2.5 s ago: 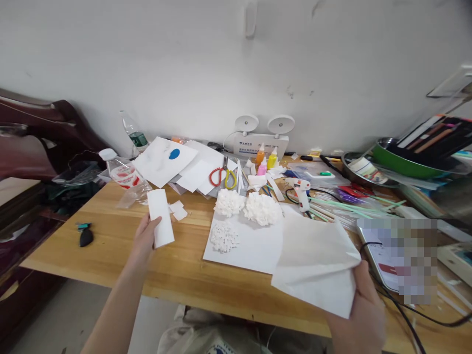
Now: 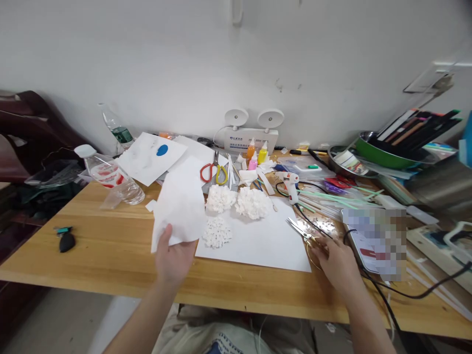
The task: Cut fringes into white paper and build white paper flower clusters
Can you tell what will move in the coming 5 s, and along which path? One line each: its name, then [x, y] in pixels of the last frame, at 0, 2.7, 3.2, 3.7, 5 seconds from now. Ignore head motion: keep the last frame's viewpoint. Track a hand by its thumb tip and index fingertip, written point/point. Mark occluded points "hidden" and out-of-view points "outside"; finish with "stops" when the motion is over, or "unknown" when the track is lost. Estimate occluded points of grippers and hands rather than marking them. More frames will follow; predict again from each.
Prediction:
thin white tissue sheet: [179, 206] [246, 173] [248, 173] stops
gold-handled scissors: [310, 239] [264, 213] [265, 211] stops
left hand: [170, 220]/[175, 203] [237, 175]/[252, 174] unknown
right hand: [315, 246]/[315, 238] [256, 209]/[252, 211] [256, 207]/[255, 214] [259, 206]/[258, 217] [257, 206]/[258, 219]

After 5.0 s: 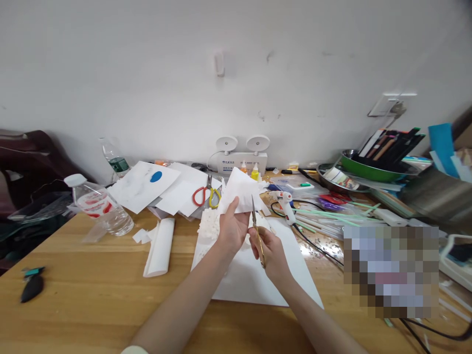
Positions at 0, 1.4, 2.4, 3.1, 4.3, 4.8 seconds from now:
thin white tissue sheet: [240, 193] [245, 194] hidden [247, 196] [255, 202] [254, 202]
gold-handled scissors: [257, 231] [261, 231] [264, 230] [262, 228] [273, 229] [272, 228]
right hand: [250, 228]/[254, 244] [255, 227]/[252, 237] [257, 226]/[258, 239] [254, 227]/[259, 244] [265, 221]/[269, 240] [265, 221]/[268, 240]

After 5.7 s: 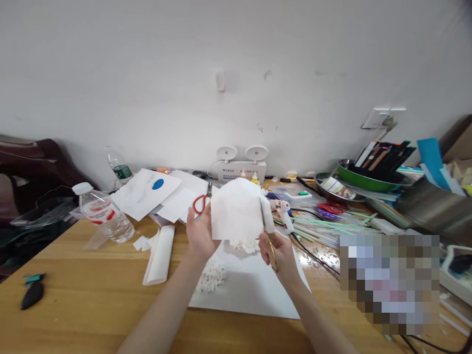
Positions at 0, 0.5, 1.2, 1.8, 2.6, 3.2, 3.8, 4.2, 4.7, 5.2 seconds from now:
thin white tissue sheet: [237, 209] [235, 208] [233, 209] [233, 209] [221, 224] [221, 232] [219, 237] stops
gold-handled scissors: [266, 236] [265, 236] [263, 238] [264, 237] [255, 247] [257, 247] [254, 250] stops
left hand: [196, 205]/[219, 197] [221, 194]/[227, 191] [223, 194]/[226, 189] [221, 194]/[225, 190] [212, 207]/[210, 214] [221, 206]/[220, 213] [226, 204]/[227, 207] [228, 205]/[229, 206] [228, 203]/[229, 206] [226, 201]/[228, 205]
right hand: [259, 233]/[261, 246] [258, 233]/[261, 245] [256, 233]/[257, 248] [256, 234]/[256, 246] [247, 248]/[257, 258] [249, 247]/[258, 260] [246, 250]/[257, 263] [247, 248]/[258, 265] [247, 249]/[256, 262] [245, 247]/[260, 264]

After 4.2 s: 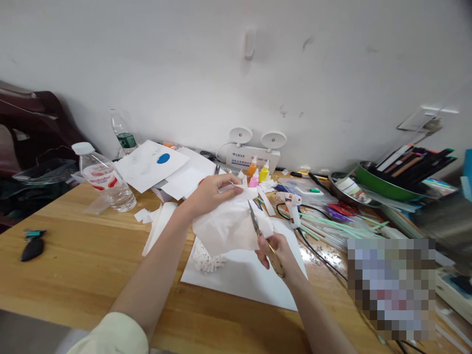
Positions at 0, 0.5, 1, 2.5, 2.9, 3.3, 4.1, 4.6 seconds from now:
left hand: [243, 188]/[242, 190] [243, 186]/[242, 189] [241, 183]/[241, 188] [244, 186]/[247, 189] [249, 190]/[251, 194] [249, 188]/[250, 193] [249, 188]/[251, 193] [254, 194]/[255, 199]

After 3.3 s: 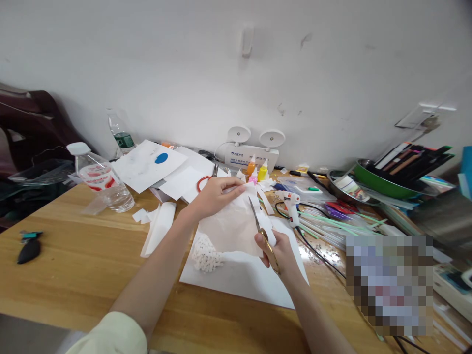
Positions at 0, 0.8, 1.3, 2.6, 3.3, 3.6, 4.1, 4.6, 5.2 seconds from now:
thin white tissue sheet: [231, 224] [232, 222] [233, 228] [244, 232] [247, 236] [247, 237] [246, 237] [246, 236] [245, 228]
left hand: [247, 187]/[248, 193] [247, 187]/[249, 192] [252, 193]/[254, 198] [249, 201]/[254, 194] [254, 203]/[261, 194] [253, 204]/[261, 193] [252, 203]/[260, 192] [252, 203]/[259, 192] [247, 199]/[254, 185]
right hand: [253, 232]/[262, 246] [252, 233]/[260, 247] [254, 234]/[263, 250] [254, 234]/[263, 249] [258, 232]/[259, 243] [257, 230]/[263, 244] [257, 231]/[271, 247] [255, 231]/[262, 244] [260, 226]/[265, 241]

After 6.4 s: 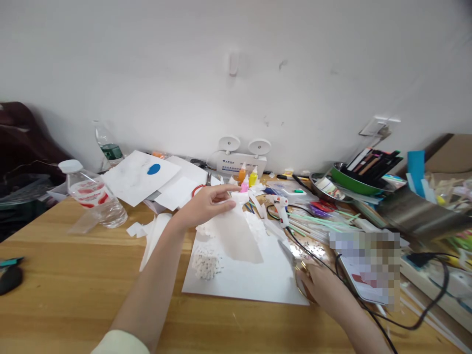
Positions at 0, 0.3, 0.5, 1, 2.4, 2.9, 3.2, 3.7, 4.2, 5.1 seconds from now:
thin white tissue sheet: [237, 233] [236, 231] [237, 231] [232, 228] [235, 230] [228, 231] [229, 230] [228, 266] [212, 291] [225, 303]
narrow white tissue strip: [257, 206] [257, 206] [257, 206] [257, 206] [254, 206] [269, 198] [299, 190] [327, 175] [220, 187] [226, 189]
left hand: [237, 201]/[243, 188] [236, 200]/[240, 187] [235, 200]/[241, 187] [229, 199]/[235, 183] [231, 201]/[238, 184] [224, 197]/[231, 182] [226, 198]/[233, 184] [223, 234]/[241, 219] [225, 276]/[256, 261] [227, 281]/[261, 270]
right hand: [299, 269]/[302, 278] [295, 253]/[297, 264] [278, 227]/[278, 225] [265, 204]/[262, 207] [252, 203]/[255, 199] [272, 207]/[271, 208] [298, 195]/[299, 196] [319, 186]/[318, 188] [225, 182]/[226, 187] [276, 228]/[275, 234]

